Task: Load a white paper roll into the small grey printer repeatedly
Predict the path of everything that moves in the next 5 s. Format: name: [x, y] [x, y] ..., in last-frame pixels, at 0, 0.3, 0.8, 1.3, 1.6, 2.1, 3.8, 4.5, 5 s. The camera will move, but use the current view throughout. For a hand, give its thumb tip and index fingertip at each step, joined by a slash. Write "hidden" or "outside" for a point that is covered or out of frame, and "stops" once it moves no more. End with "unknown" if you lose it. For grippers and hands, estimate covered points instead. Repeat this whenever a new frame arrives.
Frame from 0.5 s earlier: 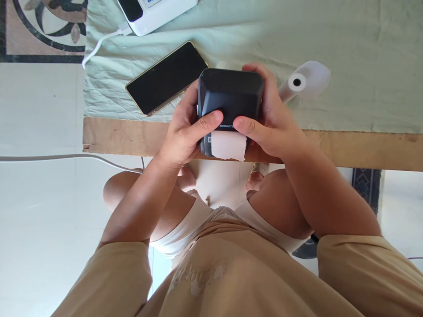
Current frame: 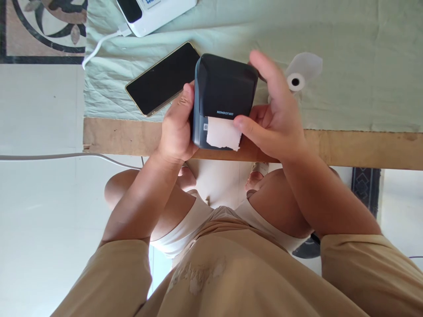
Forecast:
small grey printer: [223, 101] [223, 109] [222, 105] [226, 103] [232, 103] [226, 104] stops
white paper roll with wide core: [223, 133] [219, 142] [218, 136] [228, 108] [234, 114] [386, 35] [341, 71] stops
white paper roll with narrow core: [295, 82] [295, 82] [295, 82] [295, 82] [295, 82] [295, 82] [287, 87] [274, 93] [276, 92]
left hand: [193, 73]/[213, 88] [186, 70]/[206, 96] [196, 89]/[208, 91] [199, 88]/[214, 91] [203, 95]/[220, 96] [205, 86]/[218, 85] [213, 85]/[220, 82] stops
right hand: [227, 119]/[234, 59] [232, 109]/[244, 61] [229, 126]/[226, 73] [288, 51]/[300, 82] [236, 117]/[231, 96] [403, 25]/[320, 29] [279, 78]/[290, 78] [276, 87]/[273, 82] [279, 88]/[280, 69]

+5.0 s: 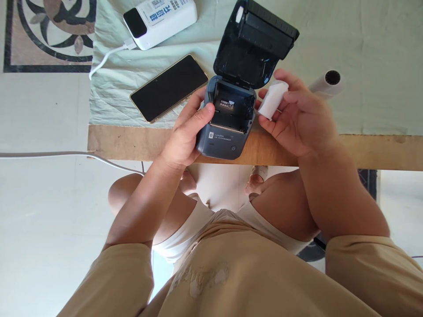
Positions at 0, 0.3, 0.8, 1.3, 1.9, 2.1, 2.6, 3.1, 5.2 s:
white paper roll with narrow core: [272, 100] [273, 101] [277, 99] [276, 102] [272, 104] [279, 97] [275, 97] [249, 99] [229, 143]
left hand: [212, 97]/[221, 92] [213, 96]/[221, 90] [213, 96]/[221, 91] [212, 96]/[221, 93] [210, 98]/[219, 93] [211, 99]/[218, 94] [215, 99]/[219, 94] [210, 101]/[218, 94] [220, 138]/[206, 78]
right hand: [274, 96]/[275, 78] [272, 91]/[273, 81] [268, 91]/[274, 77] [269, 88]/[273, 80] [281, 86]/[284, 78] [283, 79]/[279, 78] [267, 94]/[275, 78] [235, 108]/[250, 103] [240, 125]/[239, 124]

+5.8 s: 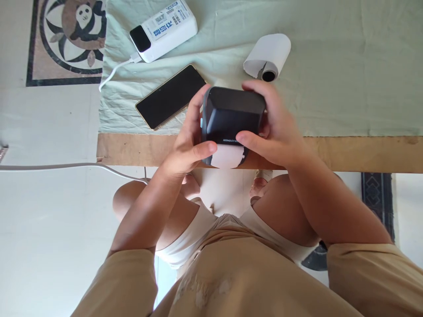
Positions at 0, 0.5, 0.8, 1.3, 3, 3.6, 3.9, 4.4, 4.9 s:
small grey printer: [231, 123] [227, 125] [227, 124] [225, 123] [228, 117] [216, 110] [216, 111] [219, 112] [229, 113]
white paper roll with wide core: [268, 60] [268, 60] [268, 60] [268, 60] [268, 60] [268, 60] [265, 60] [338, 40] [331, 54]
white paper roll with narrow core: [227, 156] [223, 155] [225, 152] [221, 152] [334, 74] [269, 95] stops
left hand: [211, 149]/[214, 92] [210, 123]/[220, 104] [199, 99]/[215, 108] [188, 100]/[209, 114] [207, 104]/[212, 92] [191, 100]/[204, 94] [190, 101]/[204, 95] [194, 101]/[209, 93] [206, 111]/[216, 90]
right hand: [232, 137]/[234, 92] [228, 138]/[231, 93] [235, 130]/[234, 91] [231, 143]/[228, 92] [311, 73]/[292, 72] [262, 117]/[267, 84] [275, 57]/[291, 41] [344, 45]/[338, 36] unknown

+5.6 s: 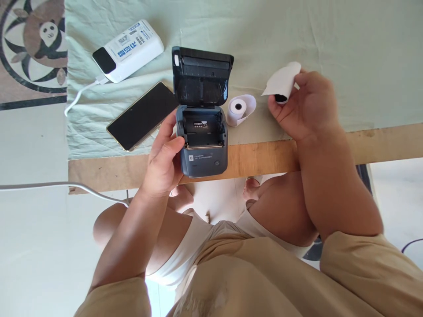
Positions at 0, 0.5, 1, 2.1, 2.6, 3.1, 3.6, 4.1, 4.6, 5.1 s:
small grey printer: [203, 132] [204, 132] [204, 134] [208, 132] [205, 136] [203, 140] [202, 141] [200, 139] [206, 138] [204, 136]
white paper roll with wide core: [283, 83] [281, 84] [232, 117] [209, 149] [209, 165] [200, 176] [202, 173] [199, 170] [210, 146] [240, 121]
left hand: [177, 129]/[186, 109] [183, 129]/[190, 111] [185, 134]/[191, 114] [200, 164]/[189, 110] [201, 166]/[186, 111] [183, 152]/[191, 128] [169, 129]/[190, 130] [168, 121]/[188, 127] [183, 133]/[204, 127] [182, 133]/[198, 126]
right hand: [286, 82]/[291, 67] [282, 78]/[285, 65] [222, 131]/[227, 96] [234, 106]/[225, 56] [218, 147]/[217, 146] [205, 160]/[199, 111] [209, 154]/[202, 116] [207, 159]/[207, 109] [214, 147]/[211, 124] [247, 131]/[241, 91]

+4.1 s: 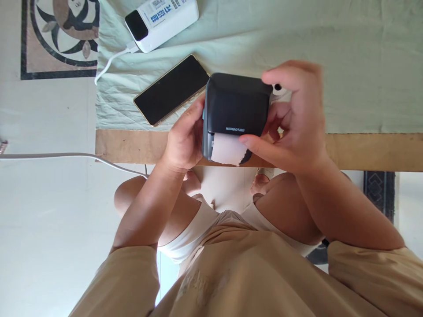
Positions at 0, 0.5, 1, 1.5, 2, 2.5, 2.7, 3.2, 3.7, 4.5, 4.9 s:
small grey printer: [233, 117] [240, 116] [238, 115] [227, 106] [221, 101] [220, 101] [219, 102] [221, 102] [222, 103] [226, 106] [229, 107]
white paper roll with wide core: [229, 149] [245, 125] [302, 90] [329, 69] [329, 73] stops
white paper roll with narrow core: [278, 89] [278, 89] [278, 89] [278, 89] [278, 89] [265, 82] [265, 100] [266, 109] [282, 109] [286, 100] [289, 99]
left hand: [203, 92]/[220, 103] [221, 105]/[236, 105] [217, 106]/[230, 103] [196, 95]/[214, 98] [195, 96]/[210, 97] [189, 95]/[206, 98] [189, 96]/[208, 99] [193, 98]/[210, 97] [189, 92]/[209, 100] [199, 100]/[209, 100] [210, 102]/[218, 98]
right hand: [237, 139]/[250, 81] [244, 128]/[245, 102] [296, 108]/[296, 61] [302, 90]/[330, 49] [293, 85]/[294, 59] [260, 99]/[261, 80] [266, 113]/[259, 87] [267, 118]/[264, 109] [276, 102]/[270, 102] [273, 94]/[272, 89] [268, 103]/[271, 79]

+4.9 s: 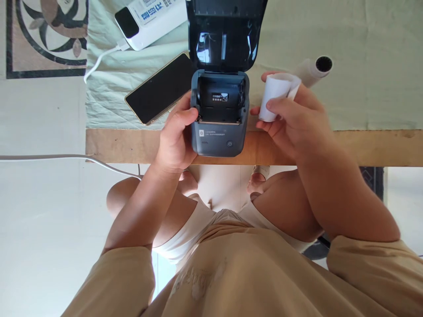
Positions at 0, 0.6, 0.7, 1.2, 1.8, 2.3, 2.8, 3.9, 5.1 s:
small grey printer: [220, 105] [227, 113] [227, 116] [226, 114] [226, 111] [228, 111] [228, 112] [228, 118] [232, 125]
white paper roll with narrow core: [277, 97] [234, 97] [235, 103] [229, 108] [225, 124] [230, 127] [227, 140] [225, 146] [237, 132]
left hand: [200, 100]/[209, 96] [212, 110]/[218, 96] [212, 111]/[219, 96] [207, 119]/[217, 95] [211, 128]/[216, 99] [217, 137]/[217, 98] [215, 146]/[217, 103] [196, 111]/[218, 99] [216, 129]/[231, 109]
right hand: [258, 101]/[262, 78] [242, 114]/[234, 96] [242, 117]/[229, 91] [241, 114]/[238, 110] [230, 139]/[232, 142] [242, 126]/[248, 103] [243, 125]/[236, 99] [232, 128]/[236, 78] [245, 119]/[242, 117]

